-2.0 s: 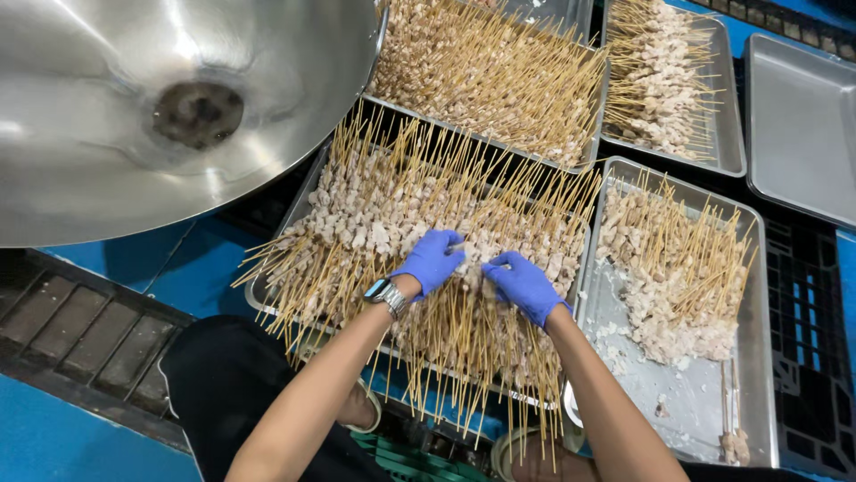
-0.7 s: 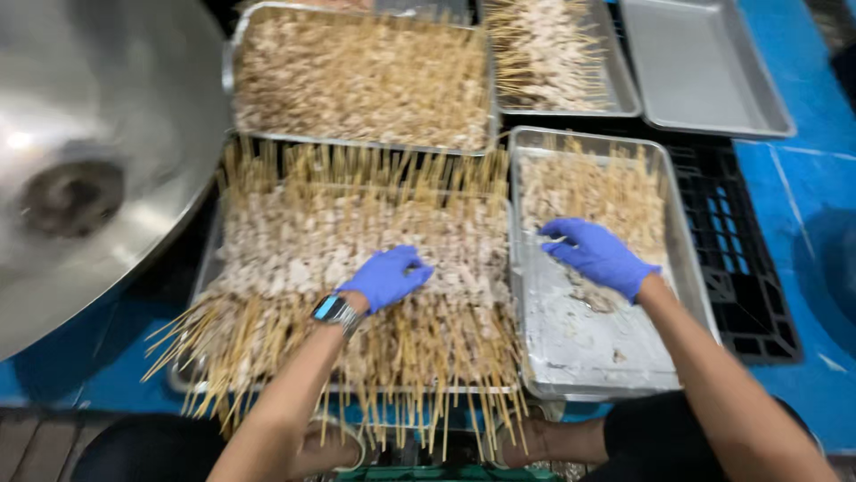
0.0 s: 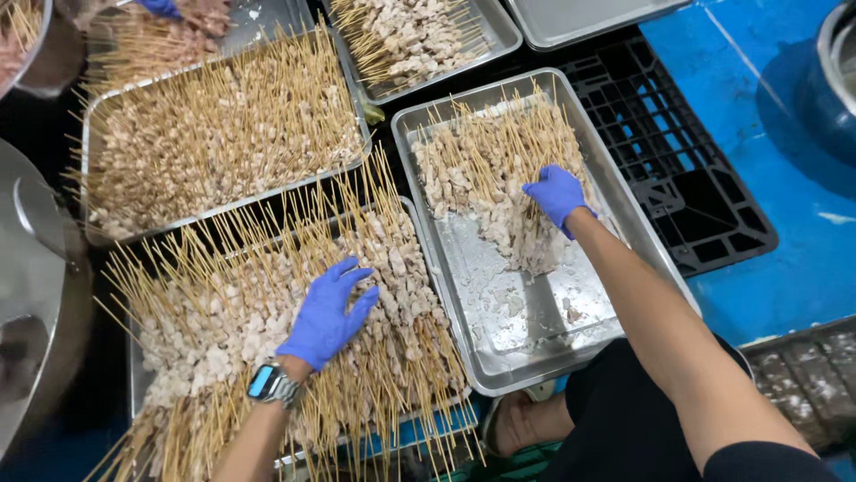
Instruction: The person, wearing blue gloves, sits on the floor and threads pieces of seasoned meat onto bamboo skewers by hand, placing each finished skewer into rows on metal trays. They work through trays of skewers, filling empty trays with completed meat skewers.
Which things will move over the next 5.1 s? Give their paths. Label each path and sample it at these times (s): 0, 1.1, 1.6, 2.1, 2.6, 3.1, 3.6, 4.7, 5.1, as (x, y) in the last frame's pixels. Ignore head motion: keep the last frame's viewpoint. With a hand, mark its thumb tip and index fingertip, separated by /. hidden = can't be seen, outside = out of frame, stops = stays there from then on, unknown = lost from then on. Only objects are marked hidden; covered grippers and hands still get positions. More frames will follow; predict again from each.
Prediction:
bunch of meat skewers: (534, 234) (527, 228) (512, 236) (497, 243) (489, 245) (486, 240) (484, 240) (486, 241) (490, 242)
left hand: (373, 297)/(365, 272) (432, 268)/(423, 242) (510, 260)/(501, 236) (483, 250)/(480, 233) (475, 246)/(454, 228) (480, 246)/(460, 227) (471, 240)/(445, 219) (483, 240)/(461, 209) (487, 232)/(460, 210)
right hand: (517, 183)/(536, 176) (511, 188)/(510, 192) (517, 186)/(511, 177) (495, 239)/(495, 234) (487, 242)/(491, 239) (482, 244)/(482, 236) (490, 236)/(496, 233) stops

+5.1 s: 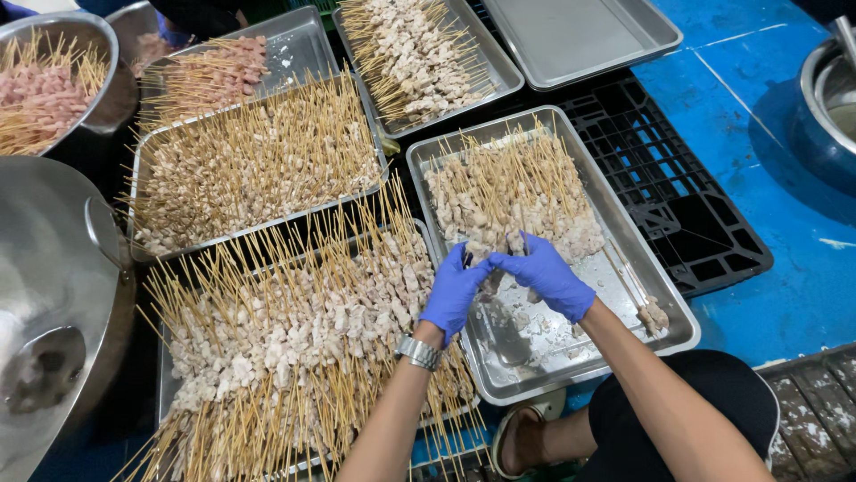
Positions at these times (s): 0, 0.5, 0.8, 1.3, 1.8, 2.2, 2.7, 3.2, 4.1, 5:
bunch of meat skewers: (492, 265) (498, 268) (508, 271) (504, 272) (507, 272) (517, 264) (527, 271) (541, 262) (512, 276) (507, 279)
left hand: (493, 260)/(468, 240) (480, 255)/(454, 240) (469, 263)/(450, 249) (483, 270)/(476, 257) (481, 266)/(475, 248) (483, 273)/(482, 270) (494, 287)/(488, 259) (498, 284)/(486, 272) (497, 270)/(488, 254) (489, 265)/(490, 255)
right hand: (492, 259)/(498, 257) (502, 243)/(514, 229) (513, 241)/(511, 252) (493, 266)/(493, 265) (501, 251)/(500, 252) (510, 239)/(515, 242) (518, 239)/(518, 242) (525, 237)/(536, 232) (500, 254)/(496, 249) (501, 252)/(496, 253)

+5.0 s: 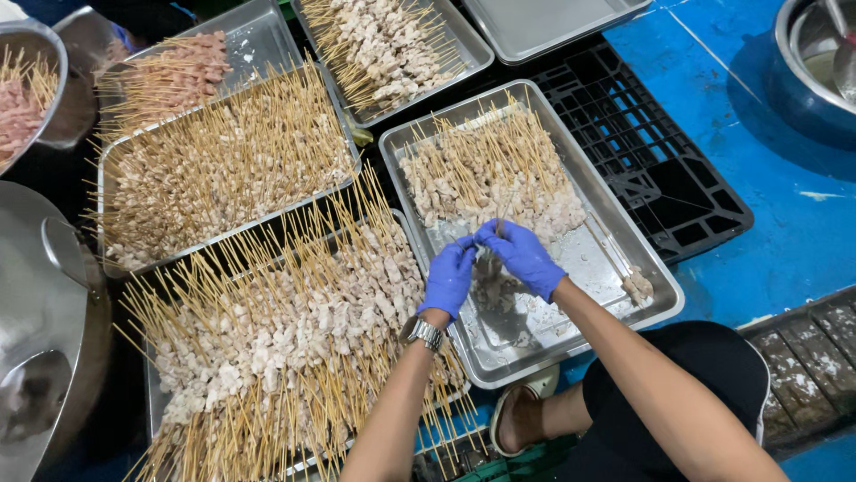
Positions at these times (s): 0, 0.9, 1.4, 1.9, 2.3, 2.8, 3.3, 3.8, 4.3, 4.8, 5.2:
bunch of meat skewers: (491, 261) (501, 258) (499, 239) (489, 235) (500, 229) (491, 267) (433, 249) (381, 326) stops
left hand: (473, 248)/(473, 238) (457, 260)/(459, 264) (473, 254)/(472, 259) (462, 247)/(465, 245) (477, 266)/(474, 251) (485, 303)/(479, 294) (381, 297)/(373, 277) (392, 287)/(380, 269) (394, 283)/(388, 280) (389, 301)/(382, 275) (388, 297)/(377, 266)
right hand: (483, 234)/(479, 236) (513, 207)/(507, 215) (524, 195)/(517, 197) (517, 198)/(511, 202) (525, 190)/(518, 194) (488, 245)/(493, 242) (450, 241)/(453, 232) (427, 382)/(406, 344) (468, 243)/(464, 238) (502, 259)/(499, 246) (472, 288)/(468, 279)

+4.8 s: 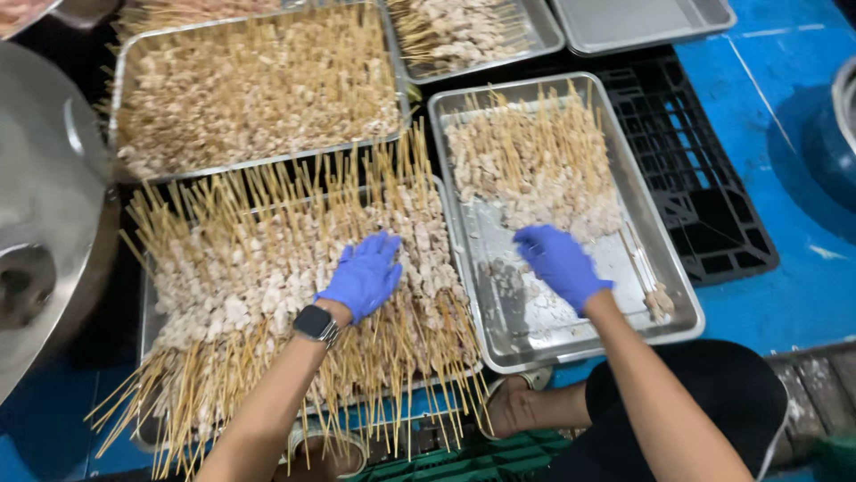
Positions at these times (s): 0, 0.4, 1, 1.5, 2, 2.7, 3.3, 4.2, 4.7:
single meat skewer: (662, 299) (662, 299) (658, 299) (655, 299) (671, 292) (556, 164) (531, 212) (545, 194) (727, 147)
small piece of meat: hidden hidden hidden hidden hidden hidden (608, 305) (608, 305) (590, 295)
left hand: (395, 269)/(392, 241) (401, 264)/(395, 230) (321, 331)/(323, 290) (333, 330)/(336, 292) (555, 300)/(554, 282) (463, 140)/(507, 138) (456, 165)/(463, 196) (441, 158)/(497, 170) (547, 263)/(551, 254)
right hand: (519, 250)/(517, 237) (478, 272)/(476, 263) (610, 303)/(607, 292) (616, 263)/(619, 254) (649, 245)/(634, 253) (534, 239)/(531, 227) (481, 258)/(478, 254) (498, 241)/(487, 242) (638, 190)/(627, 190)

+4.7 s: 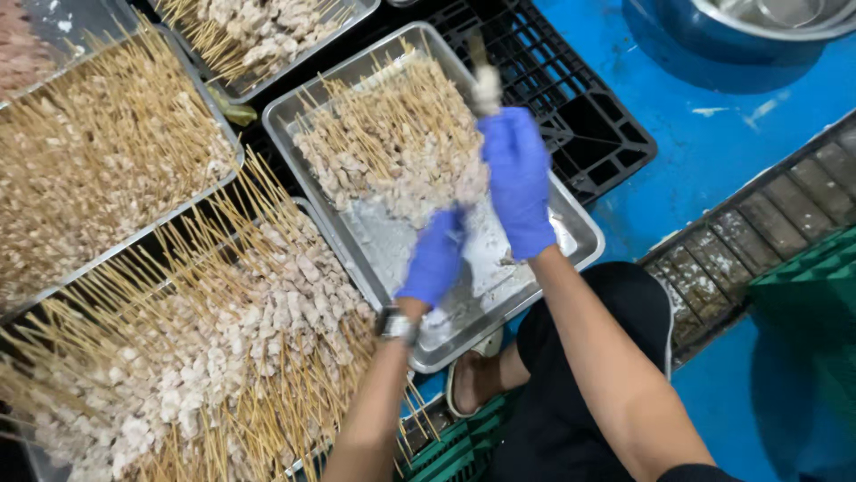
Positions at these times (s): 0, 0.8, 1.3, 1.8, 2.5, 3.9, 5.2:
single meat skewer: (487, 91) (462, 127) (392, 222) (405, 211) (393, 213) (384, 222) (352, 227)
small piece of meat: (494, 250) (464, 246) (333, 217) (333, 216) (343, 214) (348, 221) (309, 222)
left hand: (457, 226)/(459, 214) (456, 244)/(468, 235) (331, 217)/(332, 193) (342, 217)/(346, 193) (339, 215)/(341, 196) (347, 216)/(348, 201) (288, 209)/(338, 212)
right hand: (494, 130)/(488, 132) (471, 143)/(467, 149) (412, 232)/(414, 225) (417, 217)/(426, 214) (410, 227)/(419, 222) (397, 237)/(407, 231) (386, 244)/(388, 254)

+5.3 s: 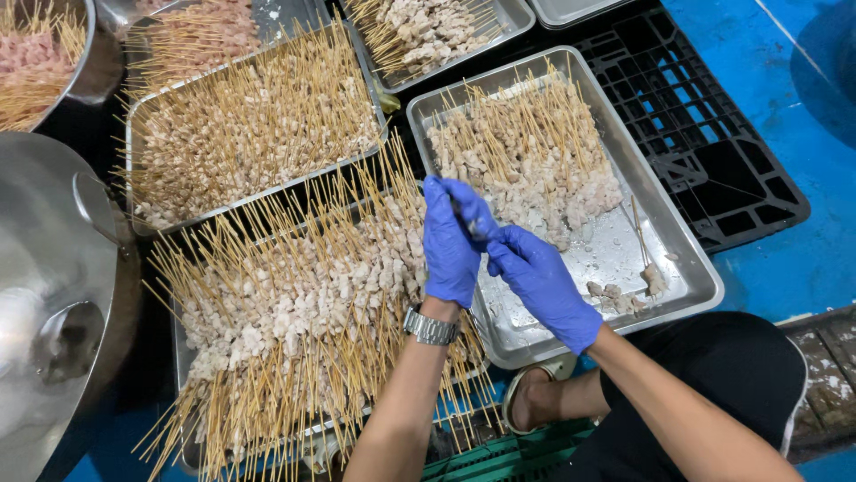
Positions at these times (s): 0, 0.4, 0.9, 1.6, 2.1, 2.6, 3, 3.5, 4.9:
single meat skewer: (469, 224) (481, 222) (635, 133) (629, 135) (630, 133) (629, 135) (630, 136) (622, 135) (584, 165)
small piece of meat: (470, 194) (539, 157) (632, 107) (625, 111) (627, 110) (625, 112) (627, 114) (617, 113) (575, 148)
small piece of meat: (595, 288) (595, 288) hidden hidden hidden hidden hidden (616, 305) (541, 226)
left hand: (428, 184)/(460, 203) (448, 171)/(476, 201) (598, 294)/(606, 279) (571, 280)/(582, 287) (610, 305)/(612, 302) (632, 313)/(627, 310) (601, 290)/(610, 289) (602, 302)/(611, 296) (527, 233)/(529, 219)
right hand: (495, 248)/(488, 251) (496, 248)/(489, 249) (636, 164)/(627, 169) (631, 165)/(622, 170) (633, 165)/(622, 170) (629, 167)/(619, 170) (633, 169)/(622, 173) (628, 169)/(616, 173) (599, 191)/(593, 195)

